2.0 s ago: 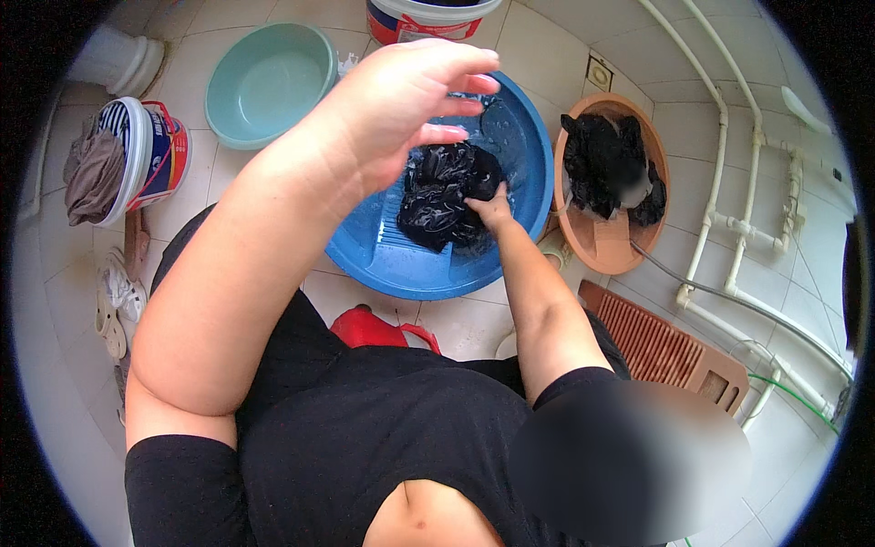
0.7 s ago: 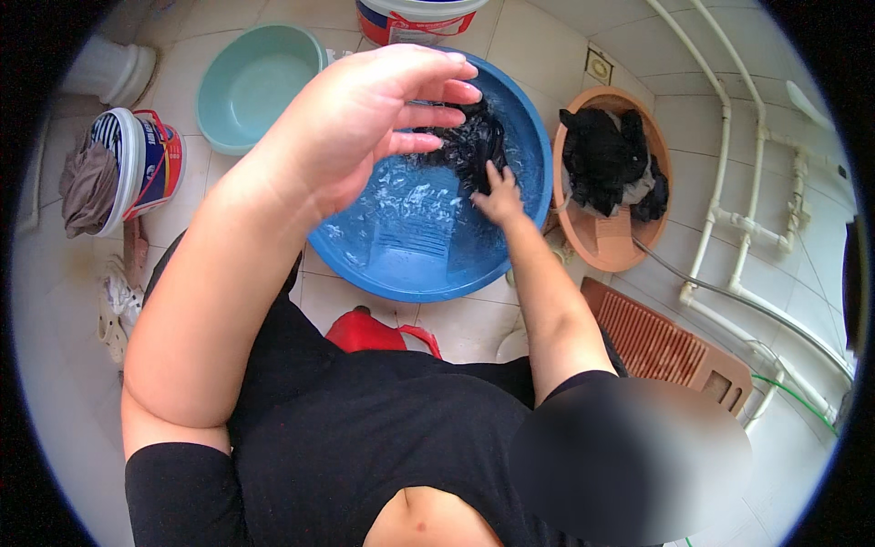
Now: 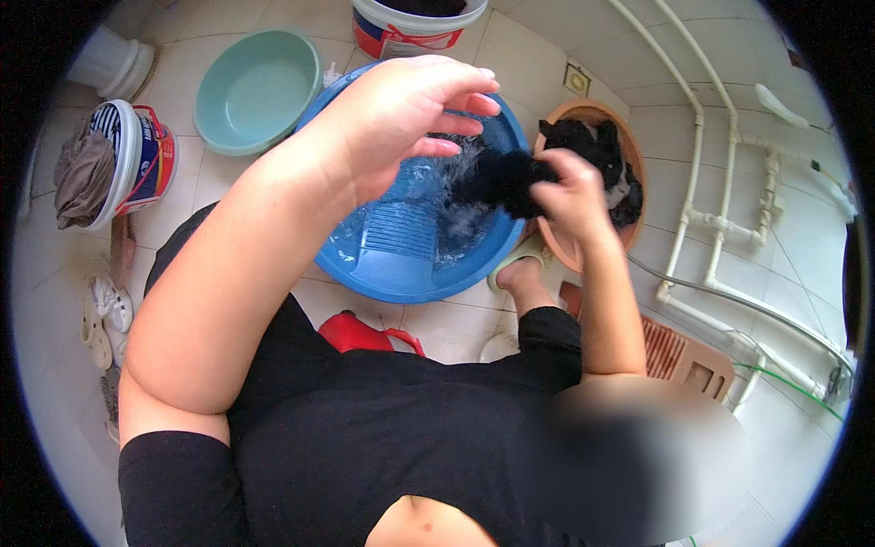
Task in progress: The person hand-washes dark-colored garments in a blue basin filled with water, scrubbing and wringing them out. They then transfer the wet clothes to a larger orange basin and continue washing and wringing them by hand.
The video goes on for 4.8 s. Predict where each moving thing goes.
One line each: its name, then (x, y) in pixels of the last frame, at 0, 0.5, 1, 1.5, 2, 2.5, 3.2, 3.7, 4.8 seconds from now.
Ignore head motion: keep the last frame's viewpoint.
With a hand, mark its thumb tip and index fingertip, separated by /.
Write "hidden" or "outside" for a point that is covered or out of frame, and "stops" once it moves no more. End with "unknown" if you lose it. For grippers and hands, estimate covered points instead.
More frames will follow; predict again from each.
wet black garment: (503, 181) (549, 140) (467, 156) (472, 190) (675, 184) (585, 217) (573, 239) (588, 244) (523, 291)
left hand: (483, 72)/(494, 88) (474, 64)/(483, 77) (464, 73)/(472, 87) (483, 97)/(481, 105) (486, 198)/(487, 130) (541, 216)/(571, 142) (496, 95)/(531, 108) (535, 137)/(532, 129) (475, 180)/(476, 196)
right hand: (541, 188)/(539, 161) (643, 156)/(658, 136) (457, 220)/(458, 186) (457, 229)/(461, 213) (798, 260)/(798, 218) (571, 185)/(526, 182) (557, 171)/(507, 148) (597, 162)/(545, 139) (477, 240)/(482, 241)

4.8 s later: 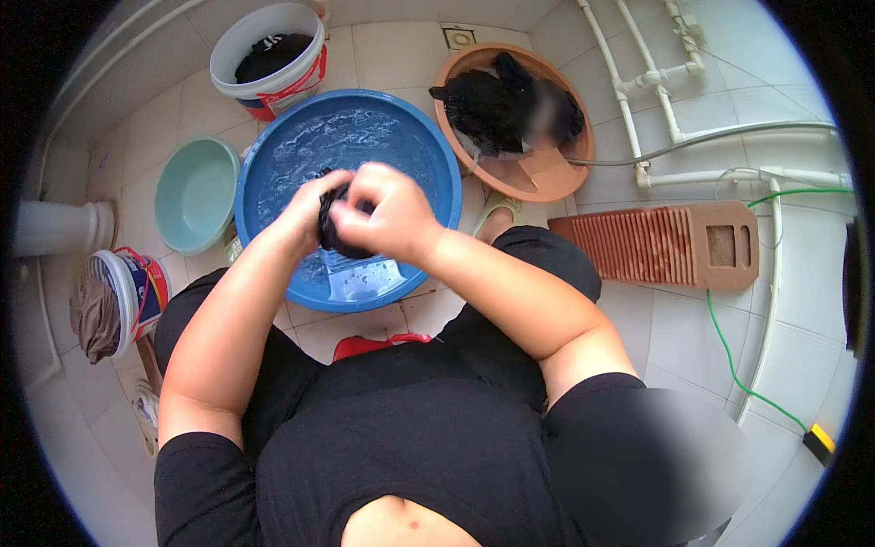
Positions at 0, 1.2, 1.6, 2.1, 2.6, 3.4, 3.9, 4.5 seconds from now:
wet black garment: (342, 222) (530, 134) stops
blue wash basin: (349, 194) (340, 204) (330, 218) (326, 212) (309, 203) (278, 212) (292, 205) (338, 173)
left hand: (348, 169)/(364, 182) (198, 106)/(232, 98) (181, 115)/(215, 104) (187, 112)/(218, 102) (179, 110)/(210, 99) (196, 111)/(229, 105) (211, 113)/(243, 109) (292, 198)/(291, 163)
right hand: (343, 211)/(357, 210) (424, 256)/(420, 261) (441, 242)/(441, 247) (434, 178)/(436, 179) (355, 134)/(368, 145) (298, 157)/(339, 168) (324, 164)/(366, 176) (440, 104)/(446, 119)

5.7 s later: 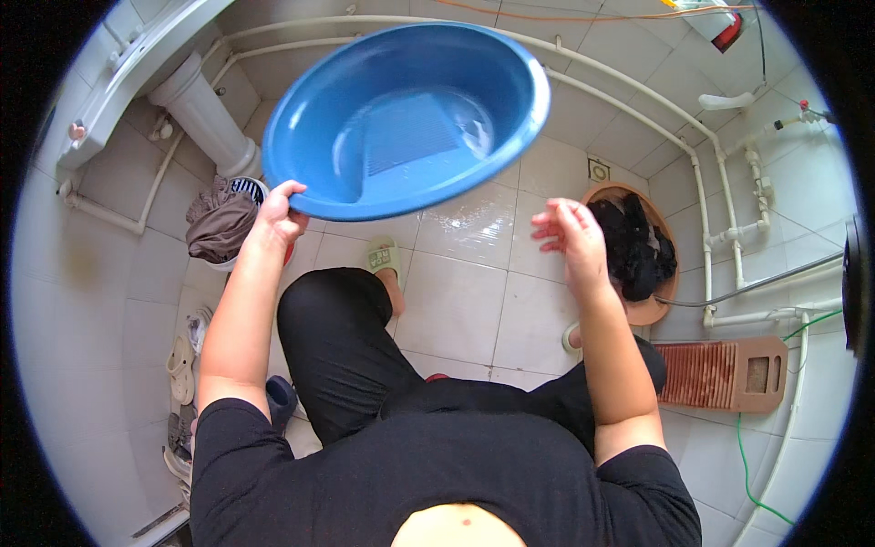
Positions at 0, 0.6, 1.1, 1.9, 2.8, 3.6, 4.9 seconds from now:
blue wash basin: (406, 123) (298, 120) (315, 134) stops
orange wash basin: (630, 253) (630, 253) (612, 224) (589, 242) (518, 264) (517, 271) (517, 271)
large navy-black garment: (636, 219) (636, 219) (636, 219) (636, 219) (636, 219) (636, 219) (511, 262)
left hand: (305, 183)/(310, 177) (293, 158)/(295, 159) (344, 152)/(350, 162) (447, 186)/(450, 192) (421, 200)/(422, 206) (572, 192)/(569, 193) (469, 155)/(454, 156)
right hand: (562, 208)/(549, 206) (553, 269)/(552, 273) (575, 278)/(584, 274) (539, 280)/(541, 281) (433, 281)/(439, 278) unknown

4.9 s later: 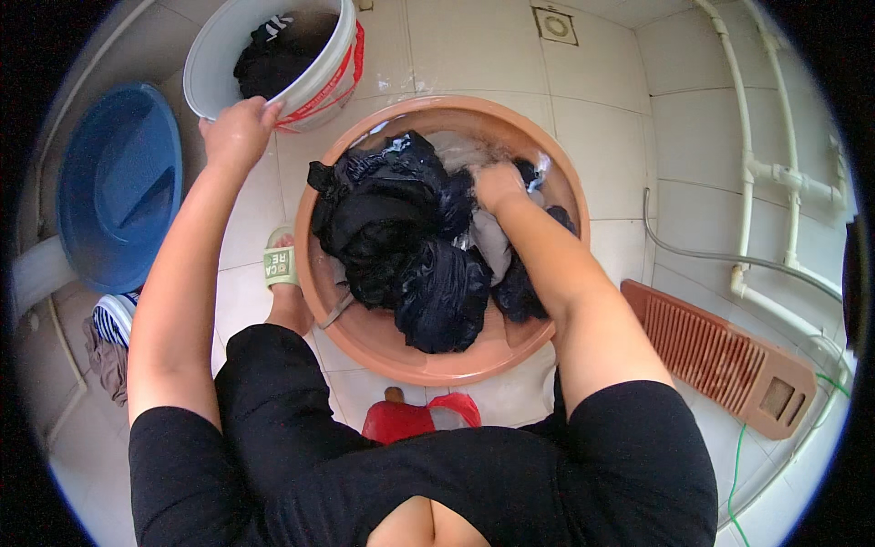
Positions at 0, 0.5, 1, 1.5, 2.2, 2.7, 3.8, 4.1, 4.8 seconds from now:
white bucket with red handle: (275, 57) (258, 123) stops
large navy-black garment: (444, 185) (455, 193) (343, 348) (435, 163) (436, 184) (359, 227) (423, 189) (417, 221) (396, 176)
left hand: (280, 107)/(263, 120) (327, 193)/(325, 161) (410, 305)/(425, 273) (412, 204)/(426, 153) (399, 210)/(397, 188) (358, 244)/(372, 219) (402, 212)/(403, 202) (395, 224)/(394, 172) (373, 222)/(377, 187)
right hand: (477, 181)/(482, 175) (539, 224)/(538, 206) (623, 364)/(653, 167) (465, 245)/(456, 206) (483, 193)/(492, 191) (590, 216)/(573, 170) (483, 186)/(497, 182) (513, 226)/(517, 191) (512, 212)/(519, 179)

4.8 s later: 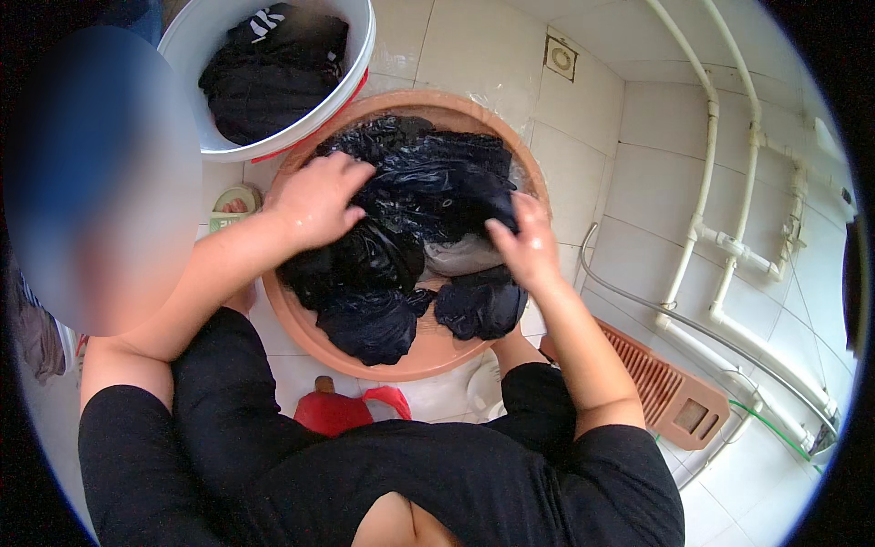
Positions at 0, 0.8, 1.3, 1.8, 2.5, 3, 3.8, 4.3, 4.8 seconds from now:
large navy-black garment: (437, 181) (401, 166) (388, 176) (467, 185) (693, 118) (434, 171) (470, 172) (449, 206) (422, 222)
left hand: (353, 209)/(366, 172) (365, 234)/(367, 221) (359, 264)/(370, 236) (358, 229)/(369, 185) (493, 211)/(462, 176) (550, 524)/(591, 478) (441, 305)/(537, 296) (564, 458)/(616, 391) (509, 368)/(532, 356)
right hand: (493, 228)/(506, 199) (447, 191)/(450, 179) (436, 181)/(446, 174) (561, 244)/(560, 220) unknown

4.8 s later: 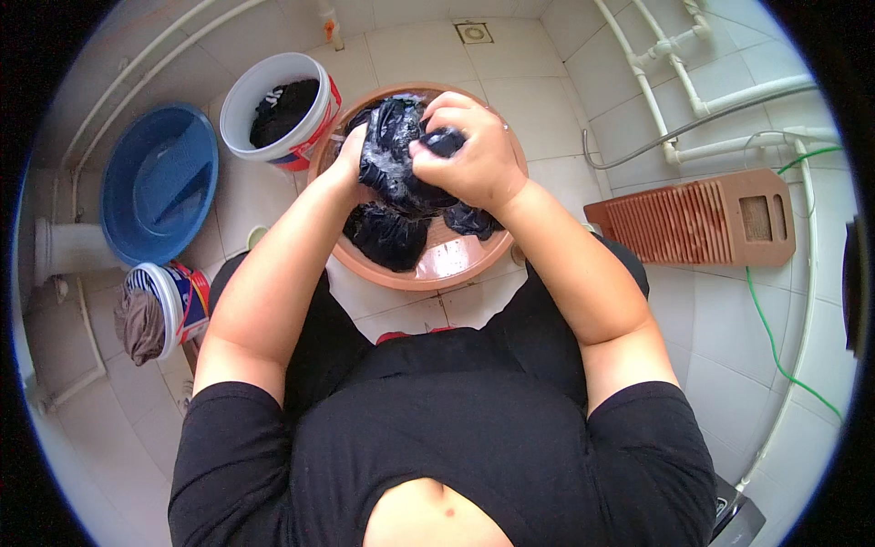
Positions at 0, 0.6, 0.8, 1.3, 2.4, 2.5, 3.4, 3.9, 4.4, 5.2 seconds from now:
large navy-black garment: (406, 155) (394, 179) (416, 140) (282, 92) (279, 118) stops
small dark navy garment: (472, 220) (472, 220) (472, 220) (472, 220) (491, 195) (491, 193) (511, 112) (447, 160) (457, 172) (477, 119)
left hand: (398, 126)/(419, 122) (401, 152)/(412, 158) (377, 111)/(399, 117) (242, 68)/(240, 86) (318, 86)/(351, 90) (320, 85)/(353, 90) (325, 83)/(358, 80) (336, 83)/(366, 84) (343, 87)/(369, 94) (327, 83)/(360, 82)
right hand: (417, 148)/(431, 135) (387, 199)/(402, 182) (442, 86)/(438, 98) (463, 88)/(456, 93) (474, 202)/(474, 199) (475, 200)/(475, 198) (646, 65)/(648, 34) (483, 204)/(466, 167) (479, 200)/(479, 182) (543, 78)/(548, 66)

